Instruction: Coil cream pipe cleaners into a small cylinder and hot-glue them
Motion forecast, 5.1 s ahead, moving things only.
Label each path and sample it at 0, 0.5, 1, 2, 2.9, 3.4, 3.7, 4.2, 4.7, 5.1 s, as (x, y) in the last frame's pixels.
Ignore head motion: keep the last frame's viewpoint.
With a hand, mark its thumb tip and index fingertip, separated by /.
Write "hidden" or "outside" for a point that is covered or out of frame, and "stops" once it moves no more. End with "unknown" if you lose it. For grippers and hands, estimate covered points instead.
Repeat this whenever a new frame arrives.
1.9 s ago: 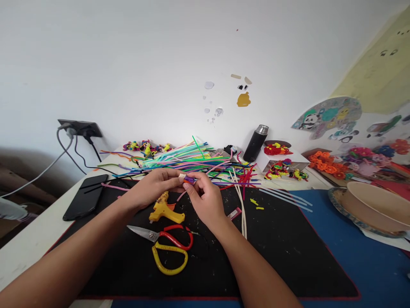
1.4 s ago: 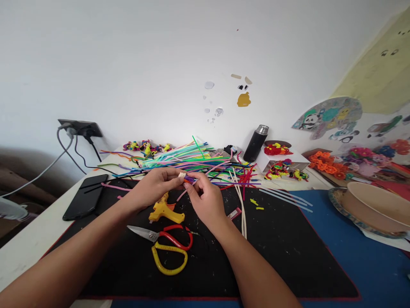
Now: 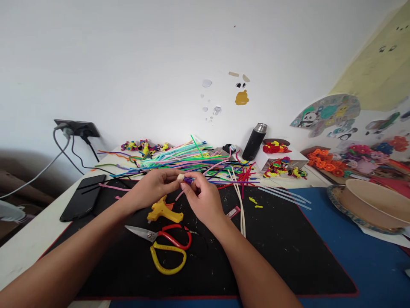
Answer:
left hand: (188, 183)/(191, 181) (188, 183)/(191, 180) (188, 179)/(189, 177) (185, 175)/(183, 178) (184, 174)/(182, 178) (188, 179)/(191, 175) (189, 181)/(194, 176) (189, 184)/(192, 178) (189, 181)/(190, 172) (189, 182)/(187, 177)
right hand: (184, 184)/(183, 178) (183, 183)/(183, 178) (186, 180)/(185, 174) (182, 186)/(182, 174) (192, 174)/(197, 188) (193, 172)/(194, 182) stops

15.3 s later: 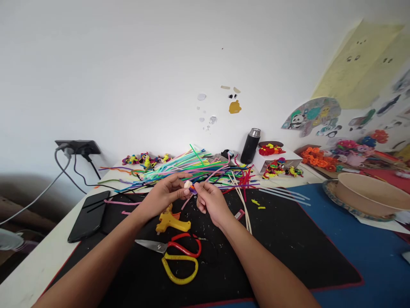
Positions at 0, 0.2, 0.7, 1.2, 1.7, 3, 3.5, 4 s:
small cream and purple pipe cleaner coil: (190, 187) (190, 187) (188, 185) (190, 183) (190, 182) (198, 203) (201, 207) (203, 209)
long cream pipe cleaner: (245, 205) (245, 205) (245, 205) (245, 205) (245, 205) (245, 219) (244, 210) (253, 216)
long cream pipe cleaner: (246, 204) (246, 204) (246, 204) (246, 204) (246, 204) (246, 204) (246, 204) (253, 217)
left hand: (192, 191)/(192, 181) (191, 189)/(191, 183) (191, 187)/(189, 184) (192, 188)/(191, 181) (191, 185)/(190, 184) (200, 204)/(199, 202) (201, 206)/(199, 201) (202, 208)/(201, 206)
right hand: (195, 182)/(198, 193) (195, 182)/(198, 194) (190, 187)/(191, 191) (192, 185)/(193, 188) (191, 187)/(193, 188) (223, 189)/(226, 193) (238, 199)/(241, 200) (249, 204)/(249, 207)

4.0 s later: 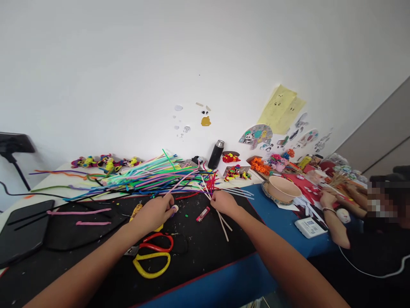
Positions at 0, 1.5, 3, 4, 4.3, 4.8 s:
long cream pipe cleaner: (217, 210) (216, 205) (130, 200) (129, 207) (144, 205) (163, 203)
long cream pipe cleaner: (217, 210) (212, 201) (215, 207) stops
yellow hot glue gun: (146, 220) (146, 220) (146, 220) (146, 207) (179, 188) (180, 185)
left hand: (175, 208)/(173, 207) (183, 200)/(183, 204) (150, 167)/(144, 173) (155, 174)/(150, 178) (166, 184)/(160, 190) (177, 190)/(173, 197)
right hand: (213, 202)/(213, 204) (217, 188)/(223, 197) (160, 222)/(162, 223) (148, 216)/(152, 214) (180, 187)/(180, 193) (181, 186)/(176, 194)

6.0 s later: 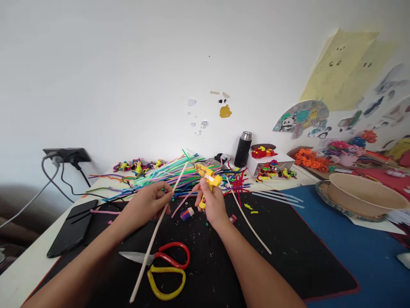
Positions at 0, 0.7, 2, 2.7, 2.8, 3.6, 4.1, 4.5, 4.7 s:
long cream pipe cleaner: (161, 219) (158, 219) (157, 219) (157, 219) (157, 219) (156, 219) (155, 219) stops
yellow hot glue gun: (208, 179) (206, 180) (205, 179) (204, 181) (204, 181) (202, 182) (201, 182) (200, 183) (198, 184)
left hand: (179, 195)/(172, 198) (177, 195)/(171, 197) (176, 195)/(171, 199) (176, 194)/(170, 197) (175, 194)/(170, 197) (176, 193)/(170, 196) (176, 192)/(170, 196) (175, 191)/(170, 196) (172, 189)/(166, 192)
right hand: (203, 177)/(194, 192) (199, 179)/(195, 197) (197, 179)/(197, 200) (195, 180)/(196, 207) (194, 181)/(195, 207) (192, 182)/(194, 209) (191, 183)/(193, 210) (191, 184)/(192, 210) (187, 185)/(190, 207)

